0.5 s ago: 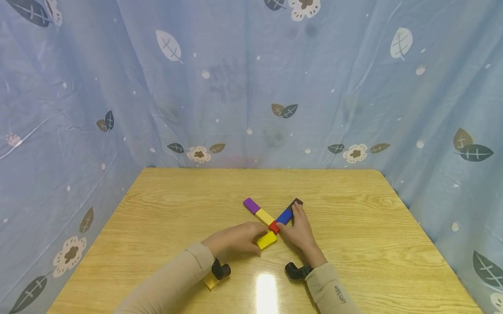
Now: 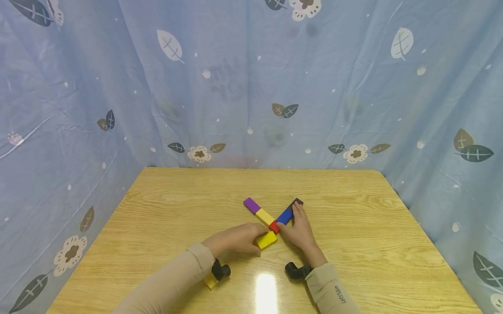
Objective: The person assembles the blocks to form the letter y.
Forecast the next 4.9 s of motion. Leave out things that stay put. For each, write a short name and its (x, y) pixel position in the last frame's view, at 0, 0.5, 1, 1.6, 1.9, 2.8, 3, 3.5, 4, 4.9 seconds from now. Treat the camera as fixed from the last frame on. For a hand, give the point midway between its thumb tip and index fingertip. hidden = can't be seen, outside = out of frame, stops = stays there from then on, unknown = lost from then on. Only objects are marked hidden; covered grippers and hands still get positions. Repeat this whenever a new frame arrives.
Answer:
pale orange block: (211, 282) (211, 282) (211, 282) (211, 282) (211, 282) (211, 282) (211, 282) (217, 274) stops
left hand: (267, 246) (268, 245) (267, 242) (266, 244) (267, 245) (237, 249) (231, 259) (223, 273) stops

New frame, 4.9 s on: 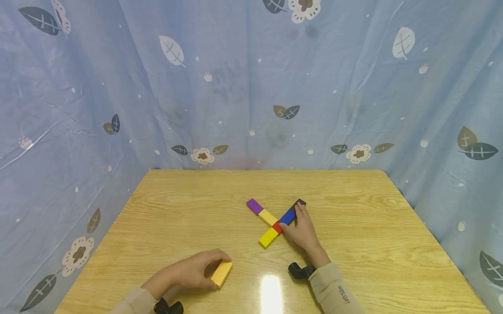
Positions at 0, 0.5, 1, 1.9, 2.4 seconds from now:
pale orange block: (222, 274) (235, 270) (247, 260) (251, 256) (253, 253)
left hand: (226, 277) (240, 272) (252, 263) (254, 256) (253, 253)

